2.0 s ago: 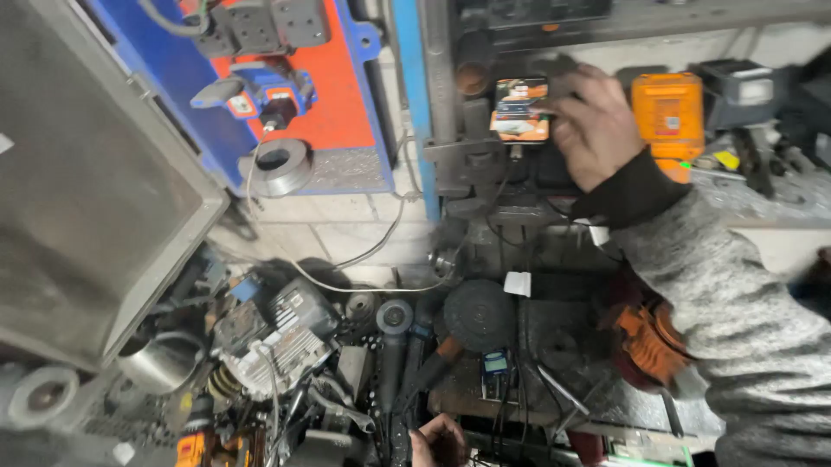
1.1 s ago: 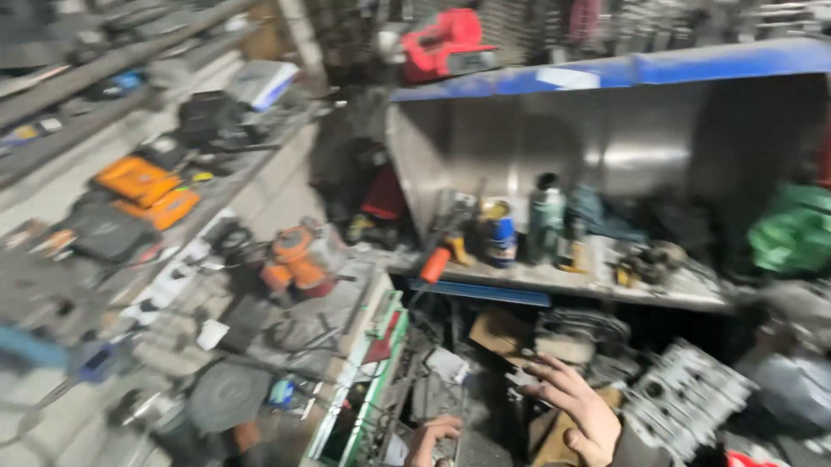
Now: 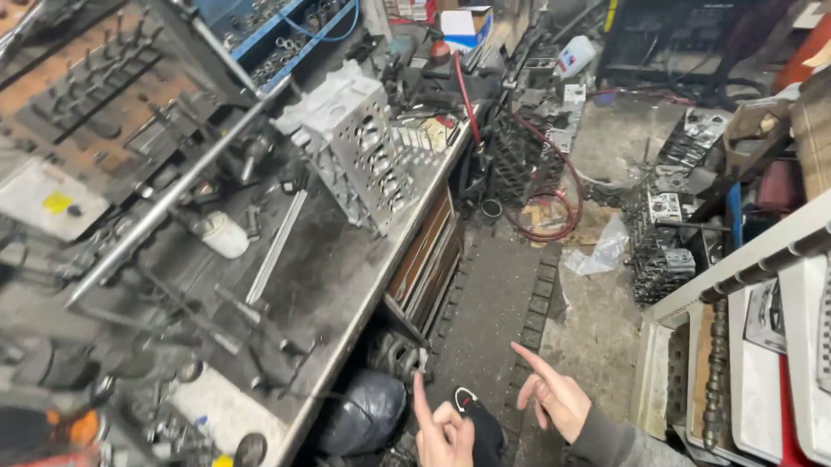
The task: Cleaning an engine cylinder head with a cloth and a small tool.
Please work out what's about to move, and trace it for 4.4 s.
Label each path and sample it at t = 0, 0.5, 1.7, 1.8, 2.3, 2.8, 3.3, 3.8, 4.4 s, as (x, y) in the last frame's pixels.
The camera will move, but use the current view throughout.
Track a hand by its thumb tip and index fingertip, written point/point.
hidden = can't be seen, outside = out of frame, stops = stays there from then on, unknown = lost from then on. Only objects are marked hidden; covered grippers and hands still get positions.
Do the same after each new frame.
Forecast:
aluminium engine cylinder head: (353, 149) (353, 149) (294, 193) (276, 200) (243, 210) (243, 215) (243, 215) hidden hidden
left hand: (454, 421)/(419, 383) (360, 206)/(363, 202) (287, 190)/(273, 198) (268, 202)/(256, 206) (205, 203)/(194, 202) (219, 190)/(184, 193) (416, 142)/(395, 149) (577, 115)/(555, 105) (643, 55)/(664, 24)
right hand: (540, 383)/(517, 347) (434, 194)/(440, 206) (323, 165)/(299, 122) (304, 170)/(285, 132) (265, 172)/(257, 153) (326, 159)/(324, 154) (475, 114)/(463, 119) (622, 108)/(691, 88) (669, 90)/(730, 70)

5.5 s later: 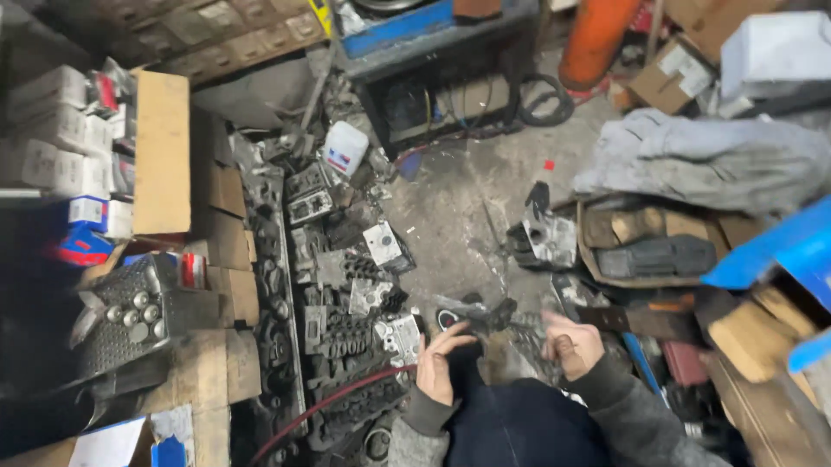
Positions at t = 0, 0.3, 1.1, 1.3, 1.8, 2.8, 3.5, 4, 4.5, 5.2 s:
left hand: (438, 357)/(473, 349) (392, 291)/(404, 293) (525, 112)/(530, 65) (567, 98)/(579, 61) (597, 30)/(638, 17) (508, 319)/(516, 343) outside outside outside outside
right hand: (573, 343)/(562, 355) (476, 251)/(490, 264) (537, 128)/(567, 95) (583, 119)/(626, 94) (613, 69)/(672, 67) (470, 347)/(478, 362) outside outside outside outside

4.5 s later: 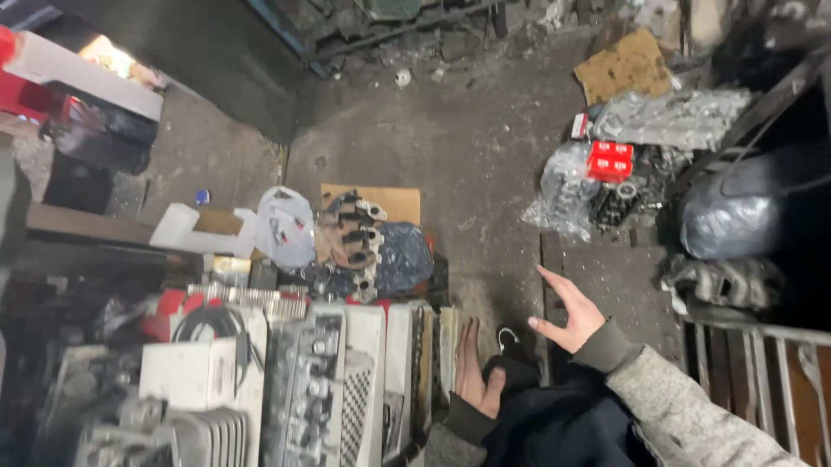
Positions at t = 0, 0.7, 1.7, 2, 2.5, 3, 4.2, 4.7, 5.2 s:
white foam packaging piece: (201, 231) (201, 231) (201, 231) (201, 231) (201, 231) (202, 235) (222, 163) (184, 189) (216, 254)
large grey-brown cloth: hidden hidden hidden hidden hidden (204, 262) (48, 133) (59, 93) (70, 51)
left hand: (499, 360)/(469, 315) (386, 145)/(356, 140) (321, 62)/(307, 89) (272, 64)/(253, 94) (255, 170)/(255, 182) (255, 208)/(265, 221) (266, 162)/(268, 190) (224, 174)/(232, 206) (251, 223)/(272, 247)
right hand: (531, 318)/(541, 263) (406, 150)/(395, 126) (332, 79)/(318, 88) (290, 68)/(281, 73) (231, 166)/(225, 179) (236, 254)/(231, 268) (15, 121)/(2, 128) unknown

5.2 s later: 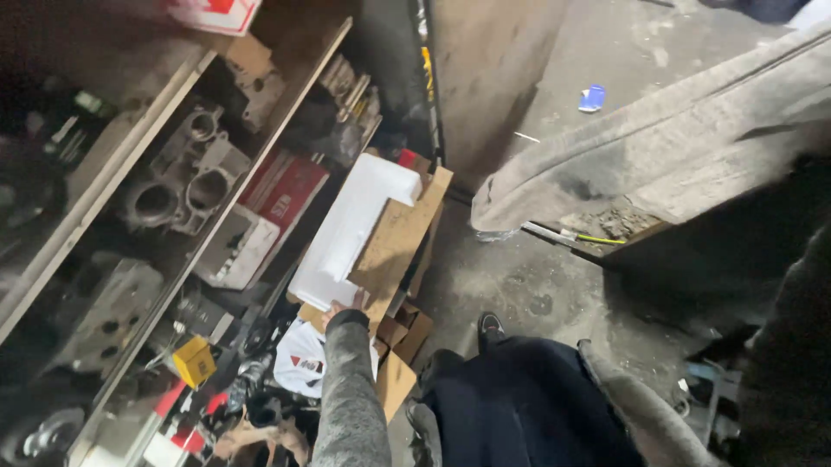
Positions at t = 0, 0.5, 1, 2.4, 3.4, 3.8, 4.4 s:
large grey-brown cloth: (556, 265) (647, 344) outside outside outside outside outside
left hand: (367, 289)/(335, 301) (522, 337)/(518, 277) outside outside outside outside outside

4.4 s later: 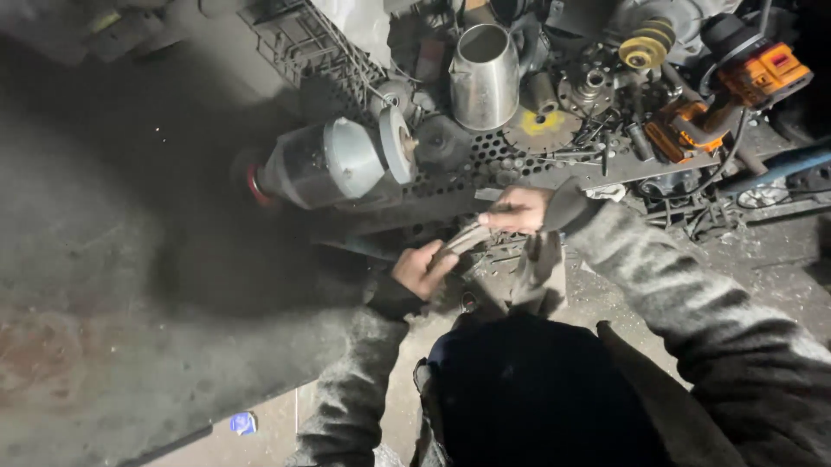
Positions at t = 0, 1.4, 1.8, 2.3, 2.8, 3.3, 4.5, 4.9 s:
large grey-brown cloth: (513, 266) (453, 195) (474, 194) (477, 233) (584, 354) outside outside hidden
small grey-brown rag: hidden hidden hidden (395, 244) (520, 356) outside outside outside
left hand: (457, 260)/(451, 250) (382, 210)/(379, 208) (369, 217)/(365, 221) (401, 246)/(395, 247) (516, 363)/(505, 353) outside outside unknown
right hand: (479, 225)/(487, 237) (456, 148)/(454, 146) (492, 175)/(494, 172) (490, 204)/(490, 203) (608, 370)/(638, 369) outside outside outside

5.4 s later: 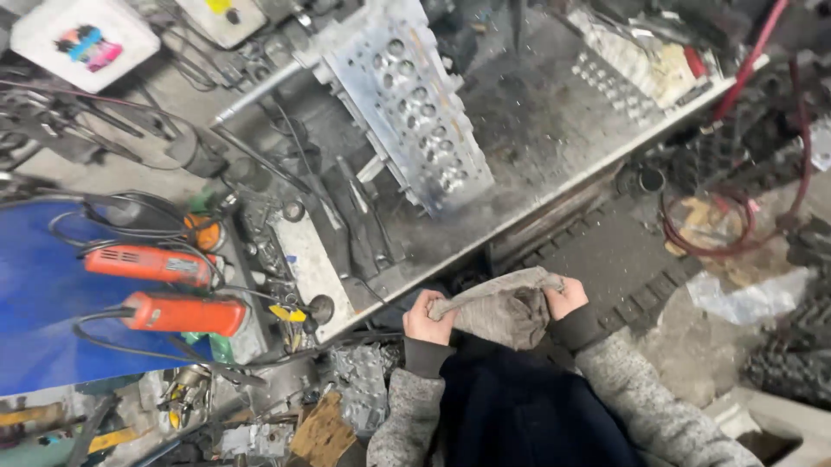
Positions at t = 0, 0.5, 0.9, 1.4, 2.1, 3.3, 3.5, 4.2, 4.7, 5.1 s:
small grey-brown rag: (500, 309) (482, 202) (446, 136) (415, 119) (394, 98) (402, 120) (391, 121) (402, 131) (415, 126) (417, 152)
left hand: (457, 302)/(446, 294) (441, 216)/(426, 215) (470, 174)/(456, 171) (349, 48)/(339, 26) (346, 57)/(343, 32) stops
right hand: (541, 283)/(533, 278) (505, 160)/(503, 166) (432, 107)/(428, 104) (403, 103)/(399, 100) (393, 107)/(396, 104) (401, 118)/(405, 115) (389, 118)/(395, 117) (406, 129)/(404, 121) (407, 104)/(401, 100) (413, 150)/(420, 146)

